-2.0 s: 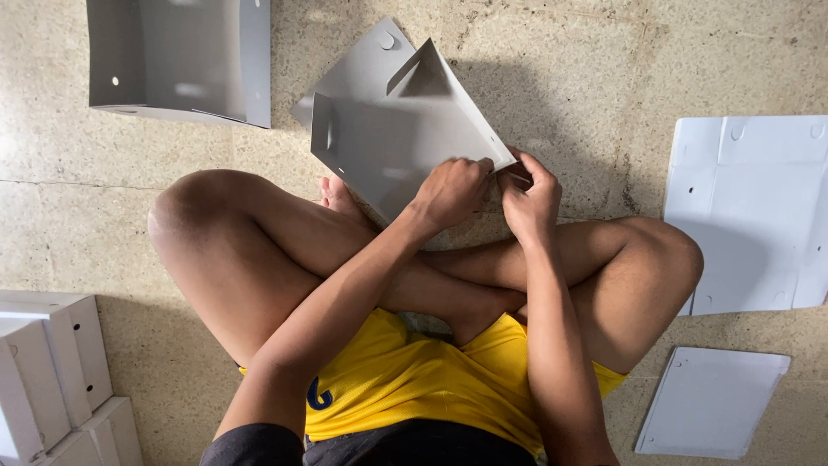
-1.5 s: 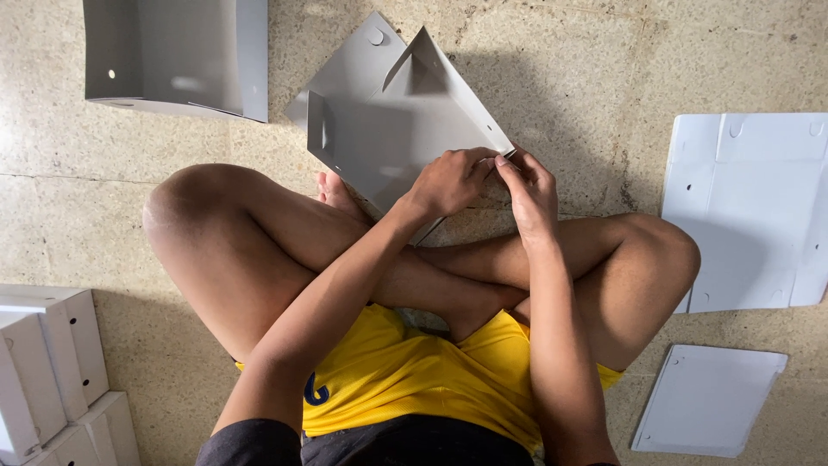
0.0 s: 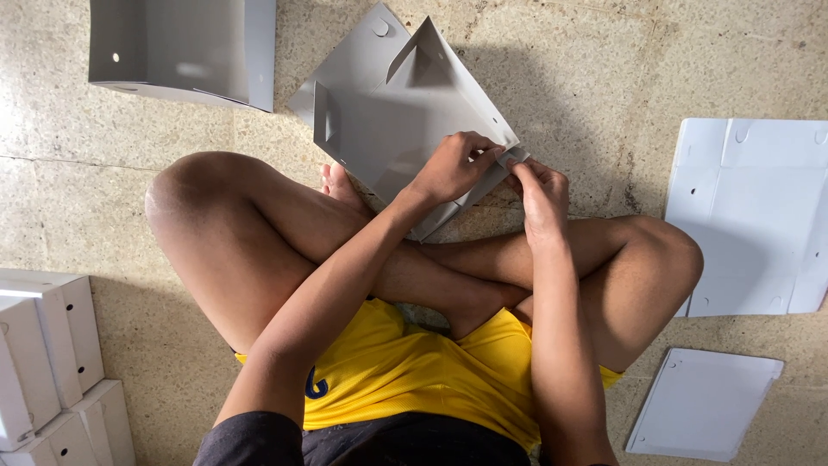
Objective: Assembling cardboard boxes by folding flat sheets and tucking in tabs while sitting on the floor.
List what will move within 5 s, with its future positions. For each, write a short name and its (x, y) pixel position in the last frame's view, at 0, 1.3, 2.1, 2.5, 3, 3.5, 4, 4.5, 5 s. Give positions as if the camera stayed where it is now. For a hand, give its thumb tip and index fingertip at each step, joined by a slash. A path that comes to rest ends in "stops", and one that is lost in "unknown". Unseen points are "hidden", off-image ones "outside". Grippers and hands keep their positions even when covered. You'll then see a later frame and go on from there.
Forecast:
white cardboard box with grey interior: (404, 124) (403, 124) (404, 126) (401, 124) (402, 122) (414, 110) (454, 71) (466, 88) (442, 85)
left hand: (495, 152)/(500, 152) (492, 157)/(498, 157) (494, 166)/(498, 163) (492, 159)/(497, 145) (492, 159)/(498, 153) (484, 178)/(501, 165) (470, 171)/(479, 156) (452, 181)/(439, 178) (390, 118)/(385, 54)
right hand: (508, 159)/(506, 167) (509, 163)/(509, 164) (511, 166)/(512, 164) (513, 164)/(516, 164) (505, 167)/(511, 161) (507, 169)/(515, 150) (482, 172)/(492, 143) (454, 188)/(553, 114) (472, 175)/(496, 137)

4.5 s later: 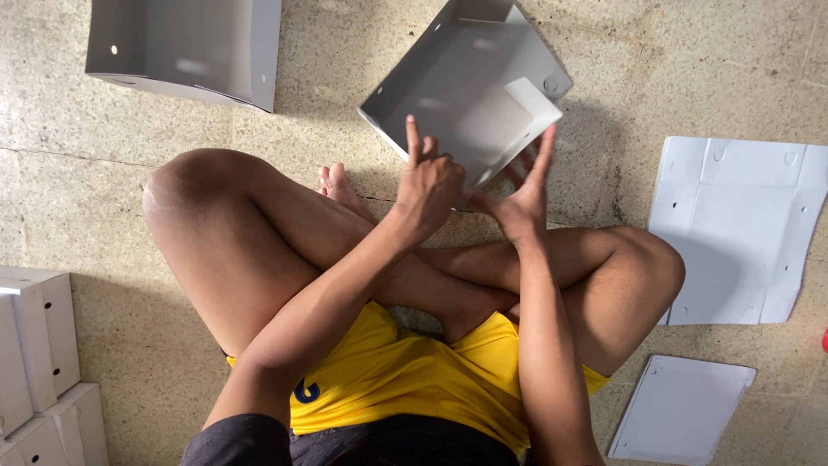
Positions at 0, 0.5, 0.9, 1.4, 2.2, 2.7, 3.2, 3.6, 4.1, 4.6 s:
white cardboard box with grey interior: (466, 97) (442, 92) (465, 84) (478, 80) (482, 100) (501, 100) stops
left hand: (448, 187)/(436, 184) (390, 123)/(388, 60) (474, 170)/(495, 110) (424, 146)/(448, 137) (397, 124)/(400, 108) (427, 116)/(435, 107) (417, 114)/(417, 95) (421, 114)/(422, 119) (430, 114)/(422, 126) (428, 120)/(418, 125)
right hand: (452, 194)/(549, 126) (469, 182)/(494, 146) (479, 176)/(482, 172) (482, 186)/(473, 164) (511, 174)/(566, 137) (534, 158)/(524, 166) (540, 157)/(522, 180) (545, 154)/(529, 173) stops

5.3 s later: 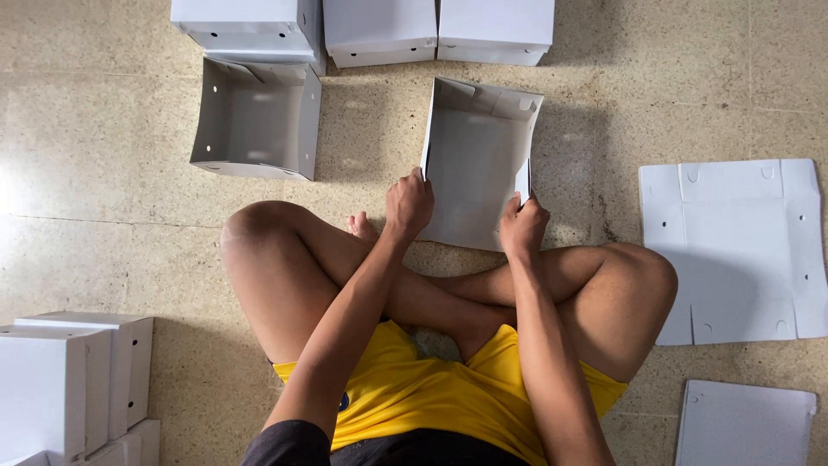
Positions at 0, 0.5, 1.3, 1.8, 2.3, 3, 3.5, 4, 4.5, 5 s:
white cardboard box with grey interior: (479, 163) (473, 172) (471, 158) (471, 157) (472, 146) (472, 146) (465, 122) (464, 123) (462, 140) (464, 144)
left hand: (425, 183)/(420, 188) (409, 184)/(399, 200) (411, 178)/(410, 172) (414, 176)/(411, 172) (424, 201)/(401, 156) (418, 234)/(410, 216) (420, 204)/(404, 189) (423, 187)/(398, 148) (426, 195)/(410, 186) (423, 195)/(406, 189)
right hand: (517, 196)/(511, 211) (527, 194)/(527, 211) (520, 181)/(516, 204) (521, 178)/(516, 200) (499, 179)/(543, 158) (503, 230)/(536, 168) (507, 209)/(523, 168) (497, 189)/(523, 158) (493, 195)/(511, 181) (495, 192)/(512, 201)

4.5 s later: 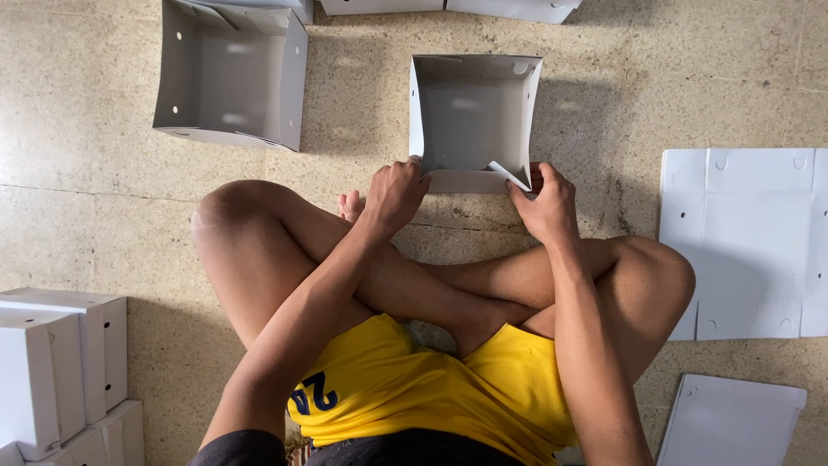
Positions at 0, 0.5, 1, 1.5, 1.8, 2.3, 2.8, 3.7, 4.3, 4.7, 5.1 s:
white cardboard box with grey interior: (475, 123) (477, 128) (483, 111) (469, 131) (447, 138) (435, 127) stops
left hand: (431, 183)/(414, 173) (427, 183)/(409, 177) (426, 195)/(428, 185) (469, 232)/(460, 218) (469, 234)/(472, 193) (476, 214)/(474, 184) (482, 200)/(481, 186) (473, 194)/(479, 190) (480, 186)/(484, 185) (481, 186)/(486, 183) (477, 193)/(482, 189)
right hand: (506, 187)/(527, 173) (508, 185)/(527, 195) (529, 172)/(571, 152) (505, 168)/(499, 182) (484, 210)/(481, 212) (479, 191)/(483, 188) (494, 178)/(491, 191) (493, 183)/(494, 188) (493, 178)/(492, 188) (486, 181)/(493, 196) (484, 178)/(489, 194)

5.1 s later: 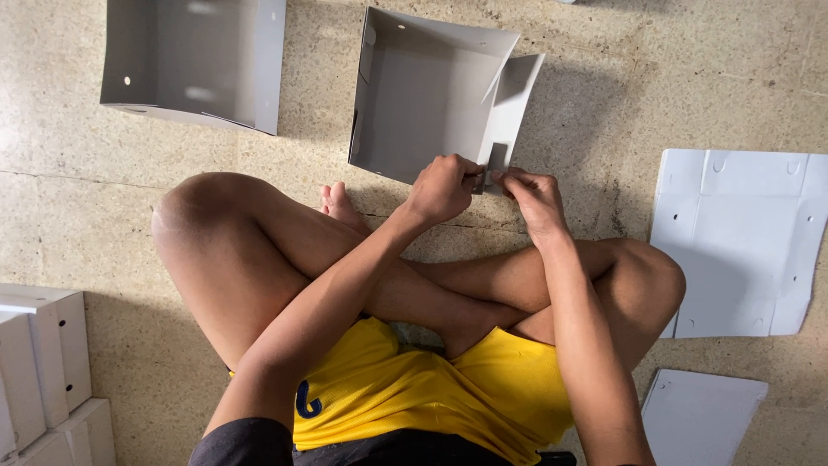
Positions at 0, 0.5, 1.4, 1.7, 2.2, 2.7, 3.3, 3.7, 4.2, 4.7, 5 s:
left hand: (477, 183)/(482, 177) (476, 180)/(483, 176) (470, 185)/(473, 195) (475, 185)/(477, 188) (476, 185)/(480, 180) (476, 185)/(480, 178) (477, 186)/(481, 176) (478, 184)/(481, 177) (473, 183)/(477, 174) (490, 193)/(478, 188) (484, 190)/(474, 193)
right hand: (489, 171)/(494, 191) (491, 171)/(495, 187) (486, 186)/(485, 189) (480, 181)/(481, 184) (509, 180)/(499, 180) (502, 179)/(492, 177) (497, 181)/(487, 177) (491, 184)/(489, 176) (485, 184)/(492, 173) stops

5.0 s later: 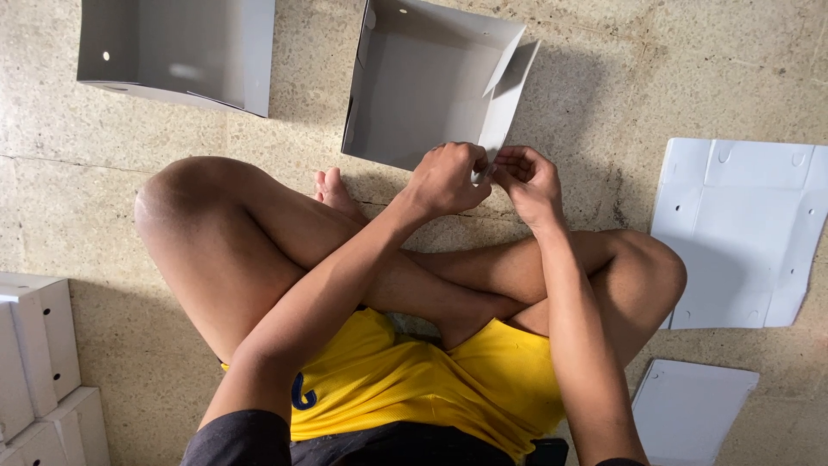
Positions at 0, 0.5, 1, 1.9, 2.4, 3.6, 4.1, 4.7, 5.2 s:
white cardboard box with grey interior: (435, 85) (468, 80) (468, 61) (463, 131) (463, 131) (463, 131) (463, 138) stops
left hand: (486, 178)/(476, 181) (401, 151)/(444, 101) (415, 136)/(395, 62) (395, 398)/(383, 366) (330, 326)/(339, 297) (489, 224)/(522, 186) (406, 209)/(399, 175) stops
right hand: (488, 169)/(498, 155) (497, 164)/(543, 121) (500, 156)/(513, 140) (691, 414)/(676, 388) (630, 275)/(663, 240) (512, 246)/(541, 201) (497, 226)/(504, 206) (499, 221)/(498, 213) (499, 228)/(507, 210)

